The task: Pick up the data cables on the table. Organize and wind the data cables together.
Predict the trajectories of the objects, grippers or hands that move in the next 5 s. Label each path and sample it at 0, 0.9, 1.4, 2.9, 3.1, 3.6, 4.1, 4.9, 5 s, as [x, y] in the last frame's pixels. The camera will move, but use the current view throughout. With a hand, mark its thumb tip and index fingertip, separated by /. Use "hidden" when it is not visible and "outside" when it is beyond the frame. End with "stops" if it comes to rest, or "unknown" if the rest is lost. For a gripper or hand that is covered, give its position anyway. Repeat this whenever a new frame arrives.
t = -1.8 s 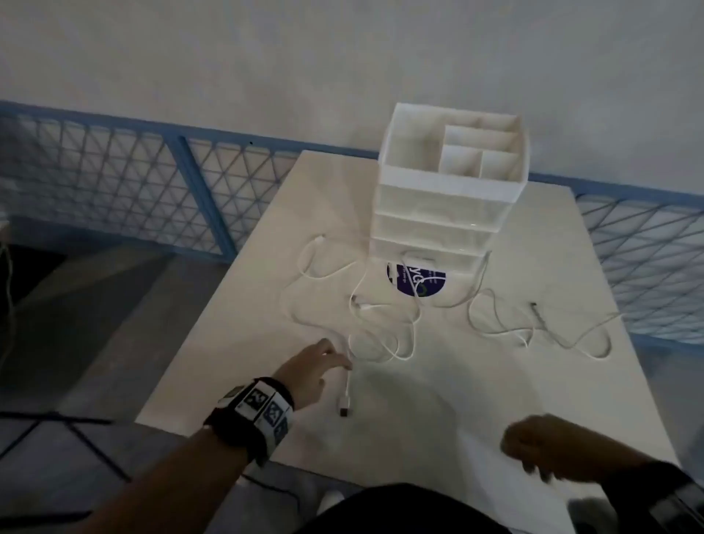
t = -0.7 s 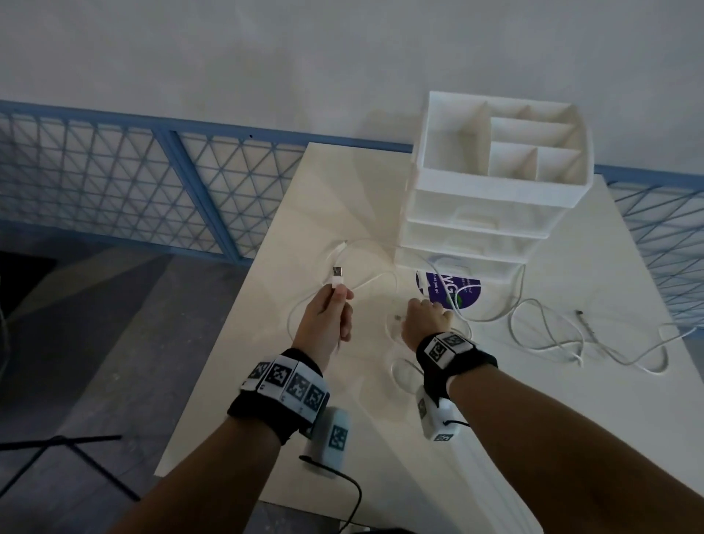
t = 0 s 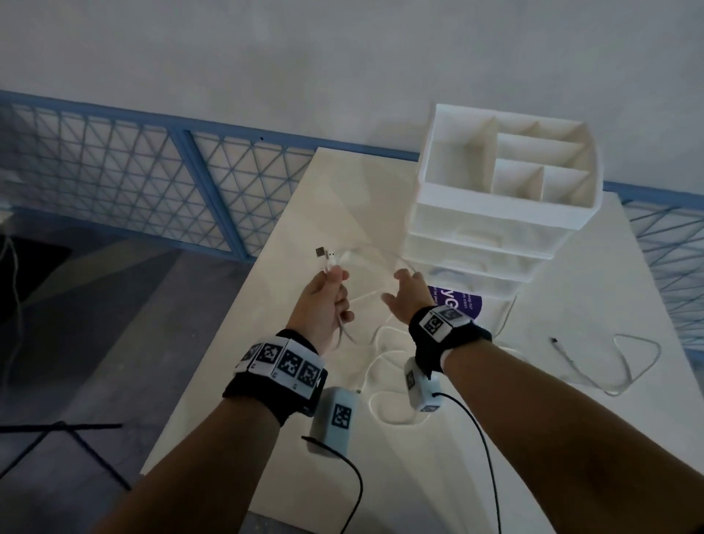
bunch of white data cables: [354, 314] [406, 298] [439, 299] [466, 313] [460, 296] [444, 289] [430, 287] [441, 270] [433, 263]
left hand: [335, 265]/[348, 277] [390, 239]/[400, 251] [453, 267]/[461, 261] [453, 276]/[451, 251] [447, 250]/[453, 279] [486, 253]/[458, 265] [427, 196]/[421, 252] [454, 242]/[455, 270] [440, 233]/[449, 265]
right hand: [384, 295]/[397, 277] [486, 301]/[474, 291] [439, 258]/[423, 264] [480, 269]/[479, 286] [479, 268]/[482, 278] [455, 290]/[440, 284] [449, 332]/[468, 361] [489, 267]/[485, 268] [502, 269]/[487, 287]

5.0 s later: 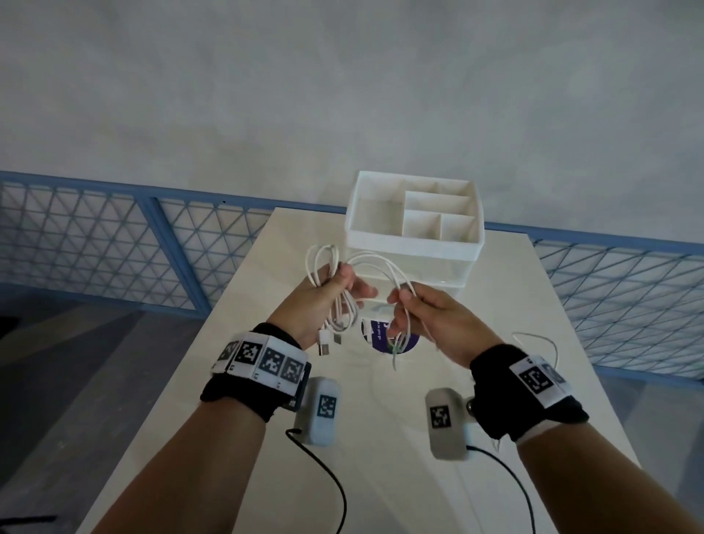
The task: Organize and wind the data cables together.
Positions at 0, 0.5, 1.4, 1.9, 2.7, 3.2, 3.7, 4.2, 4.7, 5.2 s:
bunch of white data cables: [347, 290] [352, 300] [342, 304] [345, 295] [343, 290] [303, 265] [355, 309] [332, 284] [341, 289] [348, 289]
left hand: [349, 265]/[356, 289] [376, 268]/[369, 294] [365, 268]/[366, 290] [357, 267]/[366, 287] [375, 271]/[364, 284] [308, 219]/[314, 244] [395, 318]/[391, 312] [353, 261]/[348, 280] [373, 267]/[374, 275] [373, 269]/[383, 269]
right hand: [398, 290]/[387, 305] [365, 288]/[358, 291] [396, 295]/[405, 299] [390, 287]/[388, 293] [356, 301]/[354, 304] [369, 348]/[378, 364] [378, 284]/[390, 279] [404, 287]/[378, 286] [367, 284]/[351, 289] [366, 290]/[372, 267]

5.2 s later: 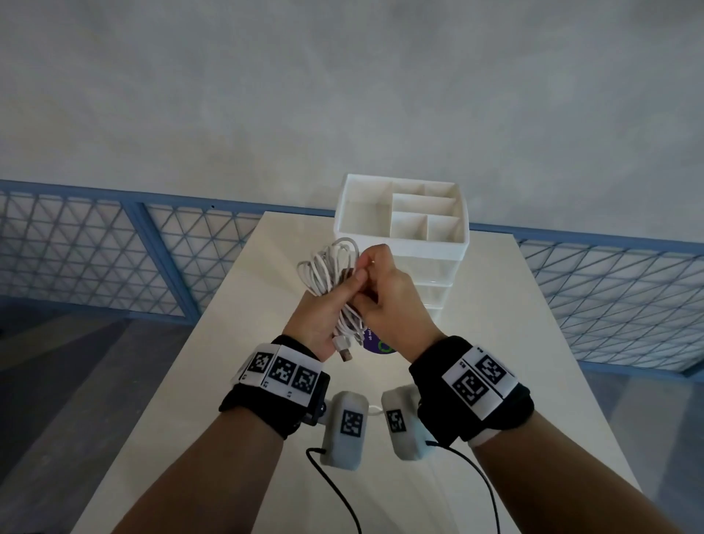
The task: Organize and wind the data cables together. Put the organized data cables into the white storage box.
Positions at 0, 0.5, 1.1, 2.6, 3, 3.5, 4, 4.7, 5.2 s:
bunch of white data cables: [337, 290] [291, 262] [343, 286] [346, 297] [365, 297] [377, 289] [415, 289] [468, 286] [468, 205]
left hand: [361, 270]/[371, 269] [304, 228]/[308, 249] [379, 289]/[376, 287] [378, 279]/[376, 293] [385, 274]/[392, 290] [387, 271]/[394, 267] [418, 280]/[418, 276] [457, 282]/[455, 281] [394, 279]/[394, 269]
right hand: [355, 290]/[360, 268] [361, 345]/[353, 339] [378, 269]/[384, 258] [388, 281]/[388, 293] [384, 282]/[382, 273] [386, 291]/[385, 246] [390, 333]/[387, 267] [419, 320]/[405, 312] [455, 238]/[457, 237]

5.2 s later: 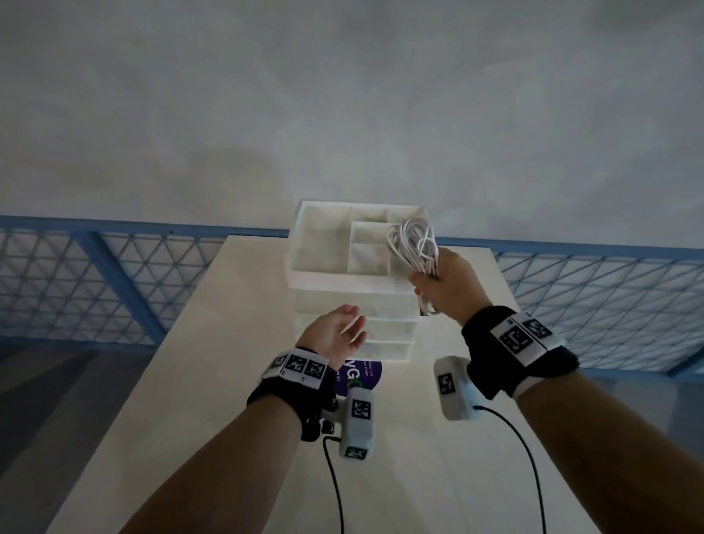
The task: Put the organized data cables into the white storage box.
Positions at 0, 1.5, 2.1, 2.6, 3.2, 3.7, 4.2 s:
bunch of white data cables: [417, 253] [348, 322] [356, 298] stops
translucent white plastic drawer: [355, 304] [352, 331] [358, 322] [356, 306] [356, 303] [355, 311] [354, 310]
left hand: [355, 319]/[354, 308] [338, 355]/[353, 305] [355, 336]/[344, 304] [348, 309]/[343, 266] [355, 297]/[344, 276] [337, 297]/[341, 295] [333, 312]/[339, 287]
right hand: [417, 274]/[419, 274] [361, 349]/[361, 315] [387, 352]/[383, 324] [399, 320]/[375, 283] [408, 303]/[388, 291] [396, 323]/[391, 313] [399, 325]/[390, 309]

